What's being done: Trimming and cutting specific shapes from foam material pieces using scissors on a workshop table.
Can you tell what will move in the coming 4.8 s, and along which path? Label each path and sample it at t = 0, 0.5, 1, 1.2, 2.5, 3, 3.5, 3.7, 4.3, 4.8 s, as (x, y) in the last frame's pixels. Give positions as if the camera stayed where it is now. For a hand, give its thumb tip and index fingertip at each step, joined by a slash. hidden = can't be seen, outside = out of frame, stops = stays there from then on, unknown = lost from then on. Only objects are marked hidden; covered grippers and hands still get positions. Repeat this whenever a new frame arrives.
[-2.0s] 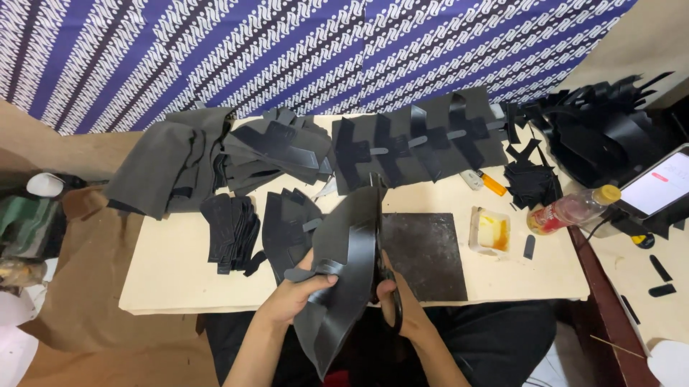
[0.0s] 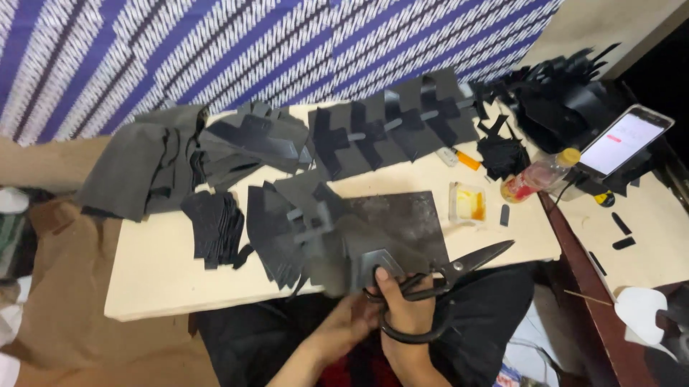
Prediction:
large black scissors: (441, 282) (388, 331) (382, 309) (380, 305) (389, 302) (443, 264) (425, 295) (408, 330) (391, 328) (390, 327)
dark foam piece with glossy tabbed overlay: (361, 256) (295, 207) (301, 217) (299, 222) (340, 242) (345, 248) (338, 242) (341, 256) (351, 272) (358, 277)
left hand: (373, 311)/(382, 288) (328, 225)/(308, 203) (332, 242)/(303, 205) (331, 248)/(315, 219) (357, 270)/(347, 240) (356, 275)/(350, 249) (332, 232)/(343, 222) (341, 240)/(342, 249) (353, 249)/(327, 256) (360, 252)/(337, 260)
right hand: (383, 269)/(397, 263) (388, 324)/(366, 322) (390, 333)/(352, 309) (393, 332)/(353, 310) (394, 314)/(375, 315) (384, 290)/(404, 279) (402, 318)/(396, 297) (409, 316)/(380, 312) (379, 316)/(363, 311) (384, 302)/(376, 338)

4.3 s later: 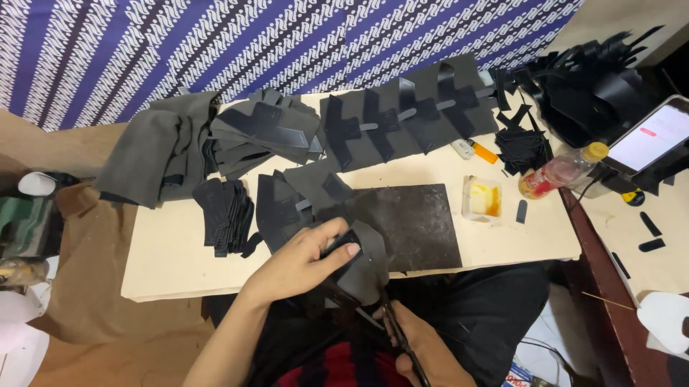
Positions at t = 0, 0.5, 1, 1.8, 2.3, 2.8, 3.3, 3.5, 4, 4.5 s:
large black scissors: (394, 326) (395, 323) (395, 319) (428, 285) (441, 267) (441, 274) (456, 270) (457, 273) (442, 275) (440, 272)
dark foam piece with glossy tabbed overlay: (353, 269) (360, 274) (357, 284) (371, 272) (358, 256) (356, 265) (268, 125) (277, 173) (306, 195) (306, 195)
left hand: (356, 246)/(329, 252) (362, 249)/(339, 256) (365, 259)/(342, 265) (337, 216)/(354, 209) (316, 235)/(334, 221) (341, 257)/(330, 232) (271, 134)/(239, 117) (266, 163)/(251, 145) (288, 224)/(249, 198) (369, 272)/(370, 237)
right hand: (382, 314)/(367, 307) (390, 297)/(381, 332) (390, 331)/(383, 318) (415, 325)/(396, 283) (396, 286)/(413, 285) (396, 294)/(412, 283) (413, 283)/(426, 284) (416, 284)/(429, 285) (414, 284)/(427, 283) (414, 281)/(428, 277)

